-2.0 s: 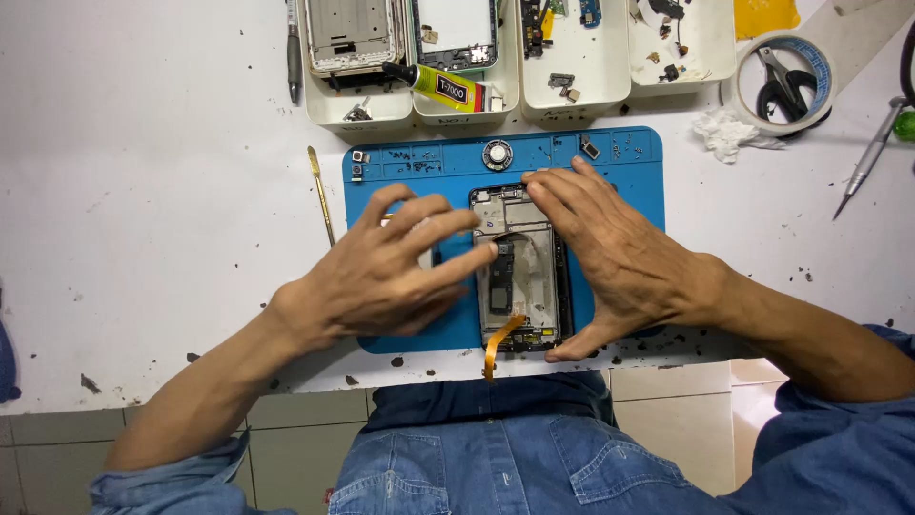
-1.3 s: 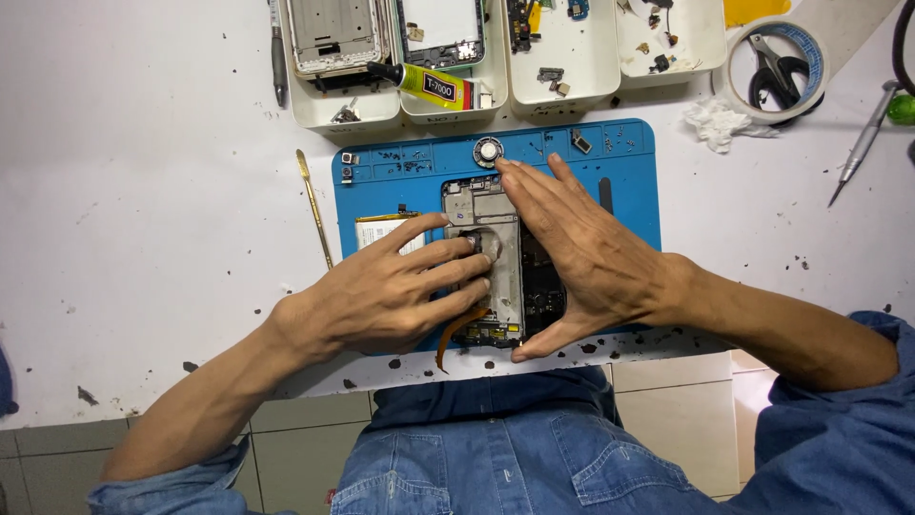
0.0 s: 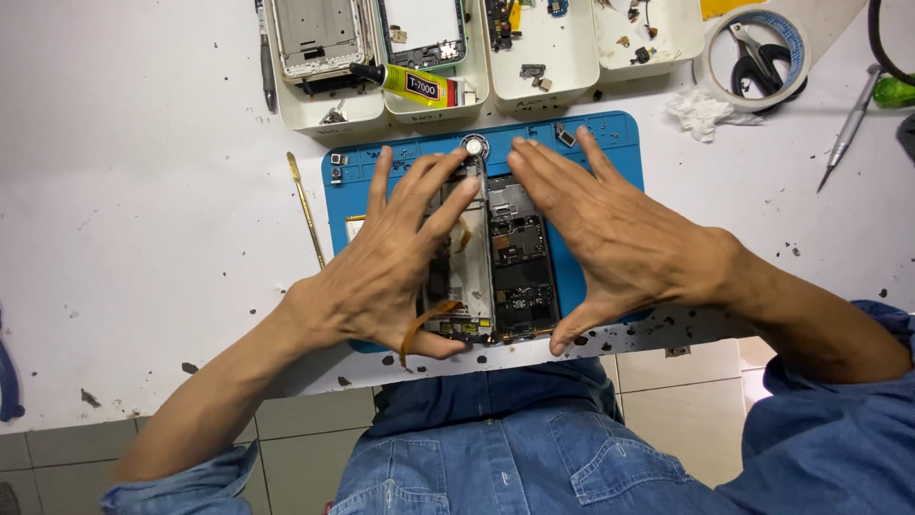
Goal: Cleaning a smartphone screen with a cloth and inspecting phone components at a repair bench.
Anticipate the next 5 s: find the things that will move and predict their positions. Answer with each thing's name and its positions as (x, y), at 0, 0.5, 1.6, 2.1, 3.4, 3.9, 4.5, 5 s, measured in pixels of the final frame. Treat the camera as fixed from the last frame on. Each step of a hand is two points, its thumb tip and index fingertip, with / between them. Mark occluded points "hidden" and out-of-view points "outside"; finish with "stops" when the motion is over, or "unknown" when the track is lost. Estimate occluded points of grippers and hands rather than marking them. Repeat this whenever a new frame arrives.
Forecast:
phone display assembly with metal frame: (460, 252) (352, 223) (464, 232) (468, 197) (434, 230) (406, 212) (409, 220) (408, 221)
black speaker module with orange flex cable: (439, 272) (329, 248) (440, 271) (456, 220) hidden hidden hidden hidden
left hand: (470, 357)/(475, 186) (377, 339)/(336, 156) (492, 333)/(473, 177) (449, 249)/(413, 144) (412, 228)/(467, 180) (359, 189)/(459, 166) (365, 183)/(470, 181) (365, 179)/(467, 174)
right hand: (550, 360)/(510, 159) (538, 350)/(495, 174) (472, 266)/(444, 244) (484, 228)/(462, 204) (474, 297)/(443, 224) (503, 260)/(495, 199) (518, 212)/(516, 158) (516, 226)/(515, 154)

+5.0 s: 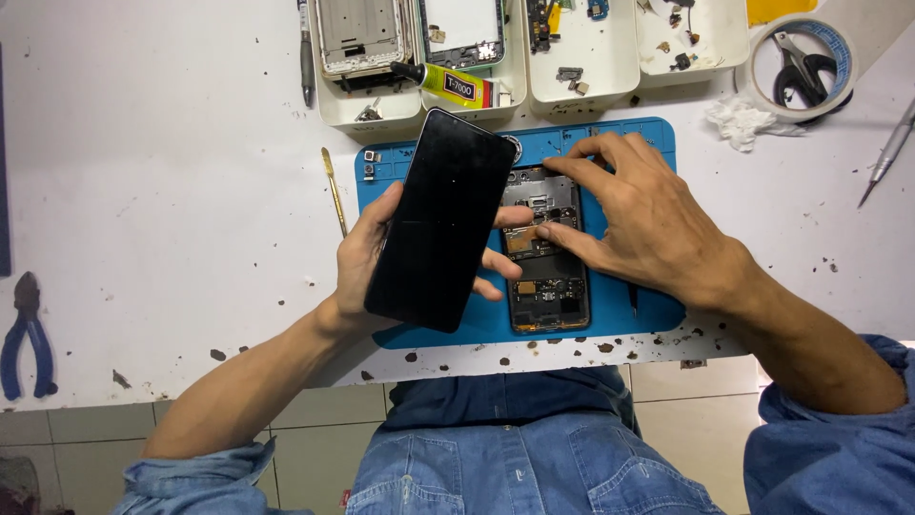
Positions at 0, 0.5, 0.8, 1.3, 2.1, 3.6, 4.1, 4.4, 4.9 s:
phone display assembly with metal frame: (440, 220) (436, 214) (422, 204) (442, 210) (494, 232) (521, 190) (522, 194) (525, 188) (527, 188)
black speaker module with orange flex cable: hidden hidden hidden hidden (469, 249) (407, 207) (305, 200) (302, 195) (299, 188)
left hand: (401, 178)/(501, 177) (389, 184)/(493, 172) (373, 174)/(477, 165) (405, 195)/(453, 155) (488, 273)/(486, 224) (400, 220)/(390, 164) (306, 203)/(300, 157) (294, 208)/(296, 154) (289, 204)/(290, 156)
right hand: (545, 230)/(548, 158) (541, 240)/(550, 153) (539, 249)/(547, 156) (543, 232)/(543, 159) (520, 252)/(497, 178) (562, 198)/(531, 154) (564, 189)/(533, 152) (566, 186)/(538, 145) (557, 197)/(540, 146)

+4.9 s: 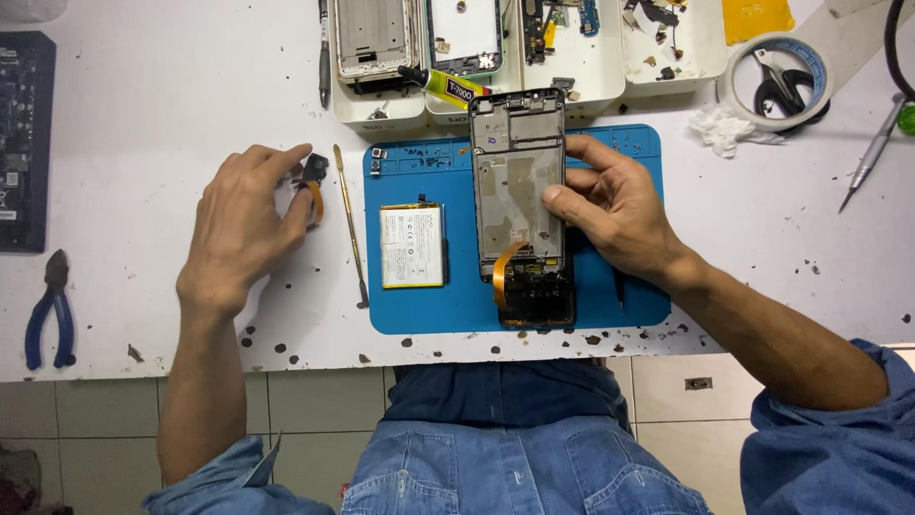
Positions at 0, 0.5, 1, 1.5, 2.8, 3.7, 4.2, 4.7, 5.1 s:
phone display assembly with metal frame: (519, 183) (520, 181) (505, 184) (506, 194) (492, 188) (508, 215) (501, 219) (430, 171) (390, 147)
left hand: (301, 194)/(305, 151) (446, 215)/(435, 130) (466, 209)/(480, 179) (475, 235)/(493, 186) (476, 243)/(483, 179) (488, 259)/(499, 203) (480, 242)/(495, 203) (430, 195)/(422, 159) (393, 172)/(384, 125)
right hand: (546, 191)/(531, 146) (551, 185)/(534, 149) (543, 188)/(529, 148) (528, 196)/(517, 156) (502, 291)/(496, 251) (513, 239)/(511, 227) (516, 247)/(504, 203) (556, 189)/(551, 157) (543, 260)/(524, 178)

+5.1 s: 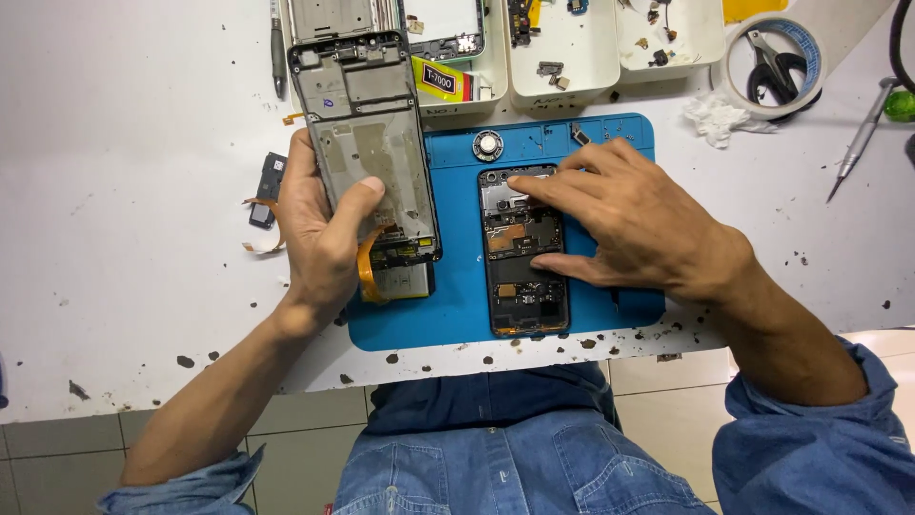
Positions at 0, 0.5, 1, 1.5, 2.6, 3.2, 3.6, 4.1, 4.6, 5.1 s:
phone display assembly with metal frame: (366, 150) (368, 145) (468, 207) (474, 207) (459, 252) (459, 250) (451, 237) (452, 227) (448, 229) (434, 214)
left hand: (370, 180)/(357, 125) (378, 181)/(358, 125) (462, 229)/(463, 192) (462, 236)/(442, 161) (434, 223)/(502, 266) (427, 210)/(527, 272) (406, 201)/(482, 209) (399, 195)/(476, 199) (392, 191)/(475, 183) (370, 178)/(469, 151)
right hand: (536, 264)/(515, 178) (536, 262)/(512, 188) (517, 231)/(503, 206) (520, 232)/(512, 210) (492, 347)/(458, 219) (515, 321)/(484, 166) (506, 374)/(448, 265) (515, 368)/(460, 277) (535, 335)/(492, 233) (564, 193)/(564, 145)

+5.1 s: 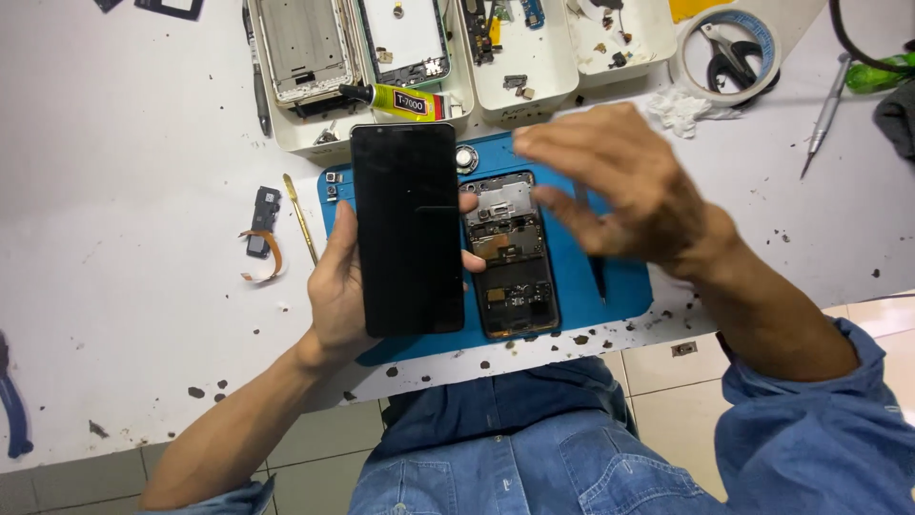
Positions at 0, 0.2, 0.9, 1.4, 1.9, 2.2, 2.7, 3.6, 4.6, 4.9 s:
phone display assembly with metal frame: (409, 229) (394, 227) (410, 228) (420, 232) (430, 240) (456, 240) (453, 226) (444, 227) (429, 223) (427, 226)
crumpled white tissue: (682, 112) (682, 112) (669, 107) (652, 122) (452, 208) (441, 217) (438, 203) (438, 172) (435, 309) (425, 256)
left hand: (343, 201)/(437, 167) (321, 197)/(423, 159) (333, 203)/(448, 178) (345, 208)/(452, 183) (376, 208)/(468, 194) (396, 209)/(462, 189) (398, 210)/(433, 188) (391, 202)/(478, 193) (381, 200)/(452, 214) (374, 201)/(441, 192)
right hand: (529, 196)/(523, 152) (704, 69)/(715, 32) (683, 116)/(661, 85) (649, 126)/(666, 90) (481, 203)/(468, 186) (464, 224)/(452, 206) (461, 205)/(432, 187) (453, 179)/(446, 167) (453, 304)/(437, 308) (445, 266)/(427, 254)

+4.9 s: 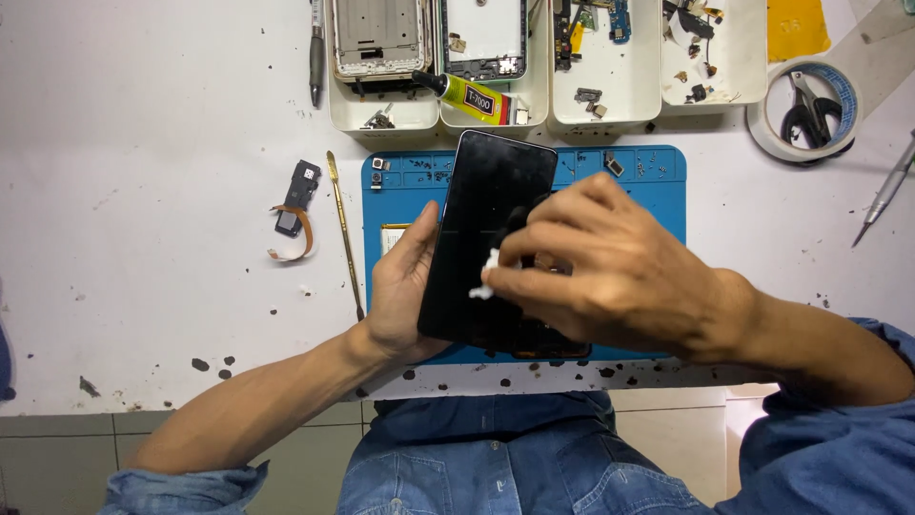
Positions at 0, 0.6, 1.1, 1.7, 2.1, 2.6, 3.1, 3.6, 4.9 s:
phone display assembly with metal frame: (488, 240) (488, 239) (488, 237) (488, 238) (487, 241) (488, 246) (495, 248) (499, 251) (503, 257)
crumpled white tissue: (486, 275) (482, 260) (468, 285) (460, 276) (450, 338) (446, 343) (447, 331) (454, 296) (482, 214)
left hand: (434, 204)/(510, 208) (439, 212)/(510, 212) (432, 220)/(488, 204) (433, 233)/(470, 207) (433, 236)/(445, 242) (435, 240)/(448, 238) (439, 243)/(475, 222) (443, 243)/(492, 206) (462, 226)/(545, 246)
right hand: (502, 288)/(488, 273) (501, 266)/(483, 253) (492, 295)/(473, 282) (480, 284)/(468, 275) (472, 341)/(454, 340) (465, 351)/(450, 349) (476, 338)/(452, 327) (476, 304)/(457, 291) (497, 217)/(484, 208)

